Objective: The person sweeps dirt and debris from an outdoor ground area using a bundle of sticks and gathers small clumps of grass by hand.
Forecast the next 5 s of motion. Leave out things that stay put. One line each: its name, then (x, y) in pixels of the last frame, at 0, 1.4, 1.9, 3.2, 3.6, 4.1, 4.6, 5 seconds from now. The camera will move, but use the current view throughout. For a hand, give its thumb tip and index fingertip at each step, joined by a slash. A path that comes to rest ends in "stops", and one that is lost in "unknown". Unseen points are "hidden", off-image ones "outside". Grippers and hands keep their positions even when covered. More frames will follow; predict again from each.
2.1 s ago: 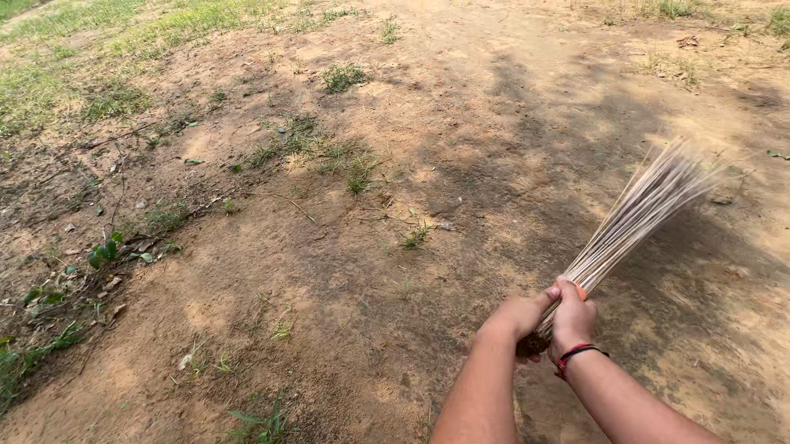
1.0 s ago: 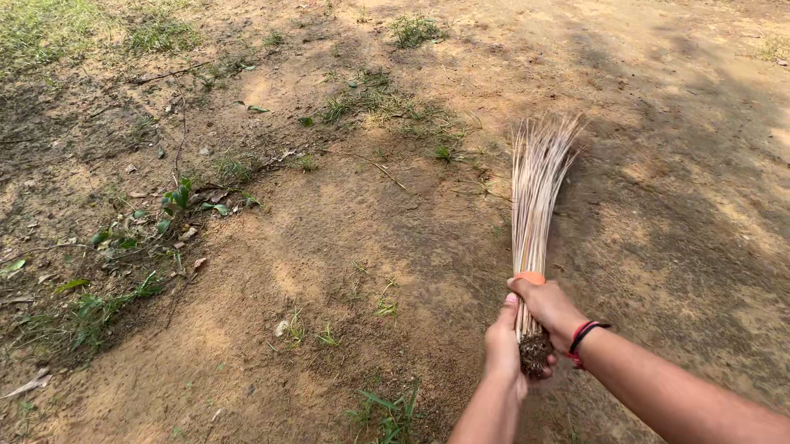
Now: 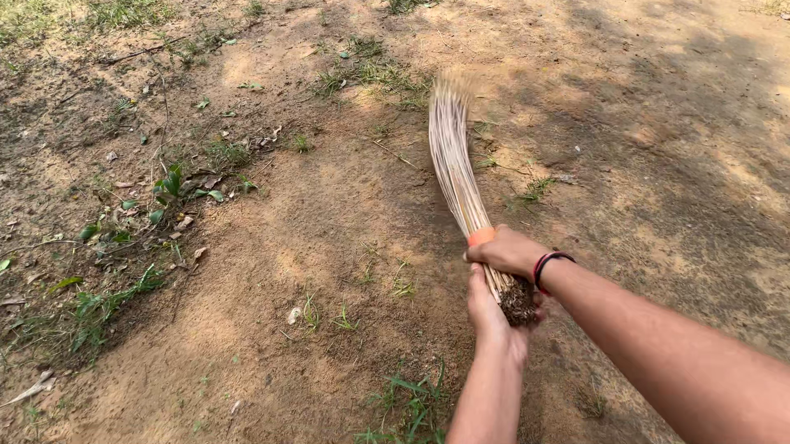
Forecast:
stick broom with orange band: (465, 201) (586, 144) (749, 187) (444, 177) (375, 203) (317, 312) (441, 195) (336, 322)
left hand: (473, 267)/(511, 268) (574, 194)/(600, 219) (688, 215)/(687, 247) (447, 244)/(474, 254) (408, 294)/(429, 295) (414, 353)/(435, 337) (449, 246)/(482, 258) (448, 345)/(444, 311)
right hand: (470, 255)/(488, 252) (572, 180)/(564, 188) (692, 213)/(687, 217) (437, 231)/(439, 241) (406, 282)/(409, 267) (412, 374)/(399, 343) (440, 241)/(447, 240) (435, 347)/(421, 322)

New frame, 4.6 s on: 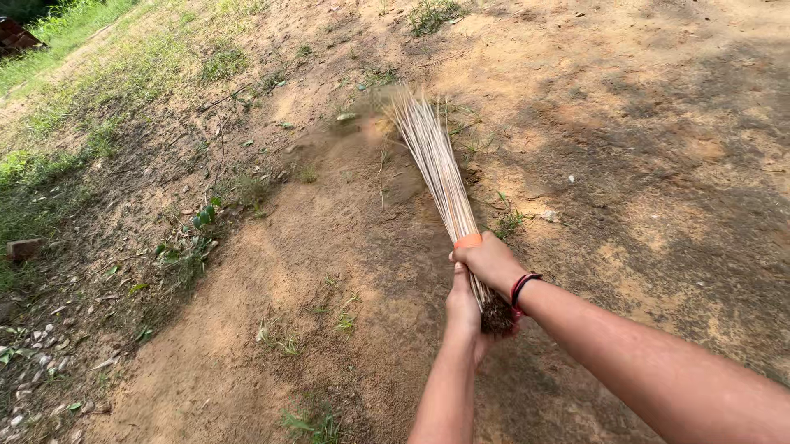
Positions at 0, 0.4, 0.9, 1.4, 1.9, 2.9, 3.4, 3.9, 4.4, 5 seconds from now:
stick broom with orange band: (454, 210) (334, 333) (428, 197) (625, 170) (474, 233) (495, 196) (627, 158) (549, 164) (554, 154) (411, 202)
left hand: (456, 264)/(496, 277) (441, 366)/(448, 329) (474, 294)/(502, 278) (601, 258)/(609, 267) (486, 310)/(519, 319) (496, 266)/(528, 279) (580, 229)/(588, 245) (531, 225)/(553, 259) (525, 226)/(538, 249) (433, 269)/(467, 271)
right hand: (452, 257)/(466, 255) (419, 367)/(419, 340) (468, 273)/(483, 253) (606, 243)/(607, 241) (478, 299)/(492, 285) (492, 258)/(500, 260) (586, 213)/(600, 213) (529, 220)/(526, 229) (528, 213)/(535, 216) (432, 258)/(453, 242)

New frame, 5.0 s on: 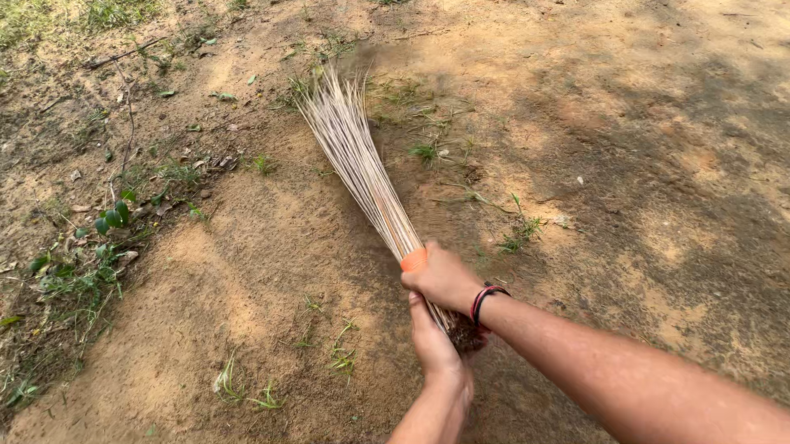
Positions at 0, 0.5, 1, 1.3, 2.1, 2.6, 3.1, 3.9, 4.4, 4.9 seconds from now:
stick broom with orange band: (384, 212) (578, 189) (336, 211) (481, 169) (380, 183) (509, 200) (330, 195) (413, 178) (459, 183) (512, 152)
left hand: (412, 292)/(448, 293) (525, 270)/(532, 292) (397, 291)/(421, 284) (482, 259)/(487, 262) (428, 275)/(444, 257) (505, 278)/(548, 292) (367, 282)/(393, 276) (413, 241)/(430, 261) (439, 247)/(459, 267) (508, 240)/(516, 253)
right hand: (408, 278)/(427, 257) (534, 252)/(534, 259) (381, 279)/(391, 260) (475, 241)/(481, 234) (418, 262)/(425, 232) (505, 266)/(512, 269) (362, 270)/(372, 245) (414, 230)/(416, 229) (447, 236)/(450, 237) (513, 228)/(518, 212)

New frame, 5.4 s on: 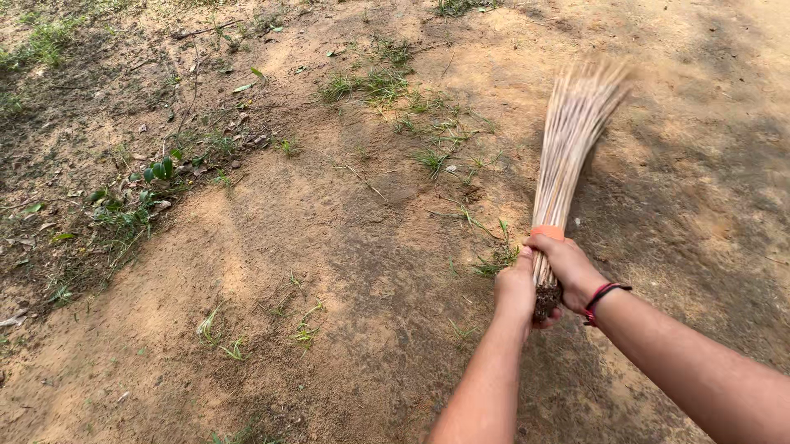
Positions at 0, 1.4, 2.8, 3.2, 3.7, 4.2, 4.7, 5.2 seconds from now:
stick broom with orange band: (557, 187) (368, 199) (636, 193) (458, 166) (719, 222) (396, 143) (757, 209) (408, 155)
left hand: (525, 246)/(543, 272) (423, 283)/(436, 274) (583, 227)/(563, 271) (477, 230)/(519, 256) (618, 247)/(608, 285) (412, 222)/(435, 228) (662, 222)/(646, 260) (416, 207)/(461, 216)
right hand: (530, 237)/(528, 246) (415, 270)/(418, 250) (591, 224)/(577, 230) (474, 224)/(469, 222) (617, 251)/(615, 257) (407, 215)/(408, 208) (661, 228)/(658, 233) (413, 205)/(414, 208)

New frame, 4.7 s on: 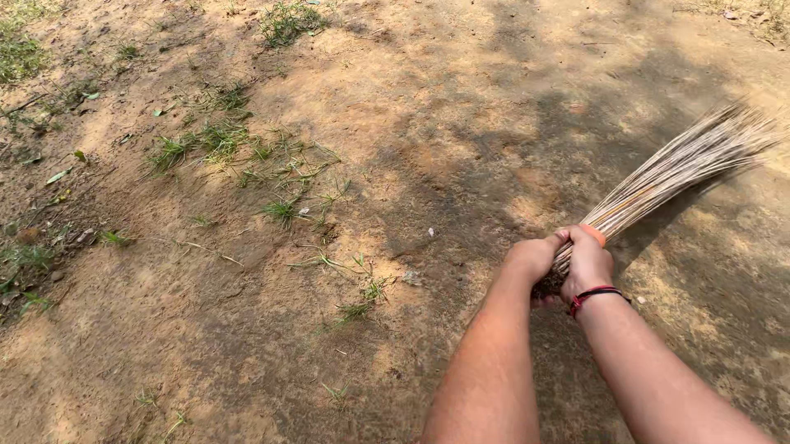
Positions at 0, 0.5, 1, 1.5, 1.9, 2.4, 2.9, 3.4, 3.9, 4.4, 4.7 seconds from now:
stick broom with orange band: (638, 197) (296, 208) (356, 220) (196, 267) (157, 329) (219, 269) (285, 219) (390, 212) (372, 139) (338, 161) (536, 121)
left hand: (560, 227)/(556, 265) (316, 265)/(367, 263) (343, 289)/(379, 304) (243, 366)/(279, 337) (284, 367)/(315, 339) (275, 362)/(303, 334) (373, 306)/(393, 283) (373, 279)/(414, 296) (373, 208)/(418, 222) (384, 212)/(430, 216) (473, 165)/(485, 205)
right hand: (564, 227)/(563, 232) (316, 260)/(320, 260) (350, 272)/(356, 275) (226, 351)/(248, 320) (197, 410)/(220, 373) (244, 342)/(269, 312) (335, 288)/(344, 260) (382, 269)/(392, 272) (374, 194)/(382, 198) (374, 208)/(378, 206) (491, 166)/(489, 170)

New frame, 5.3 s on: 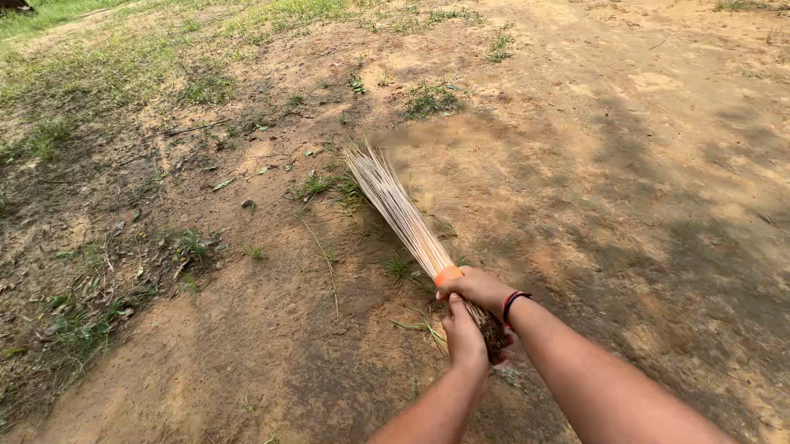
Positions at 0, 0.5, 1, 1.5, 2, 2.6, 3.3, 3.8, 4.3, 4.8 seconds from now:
stick broom with orange band: (423, 245) (572, 249) (524, 200) (552, 253) (615, 233) outside outside (602, 222) (767, 257) (401, 212)
left hand: (452, 295)/(486, 314) (523, 293)/(533, 319) (503, 259)/(533, 289) (531, 291)/(536, 326) (579, 283)/(572, 309) outside outside (604, 270)/(640, 310) (713, 284)/(718, 329) (404, 269)/(434, 280)
right hand: (441, 292)/(443, 287) (525, 284)/(523, 286) (505, 251)/(508, 250) (530, 283)/(525, 292) (585, 269)/(585, 276) outside outside (592, 265)/(594, 273) (712, 282)/(709, 301) (397, 264)/(414, 260)

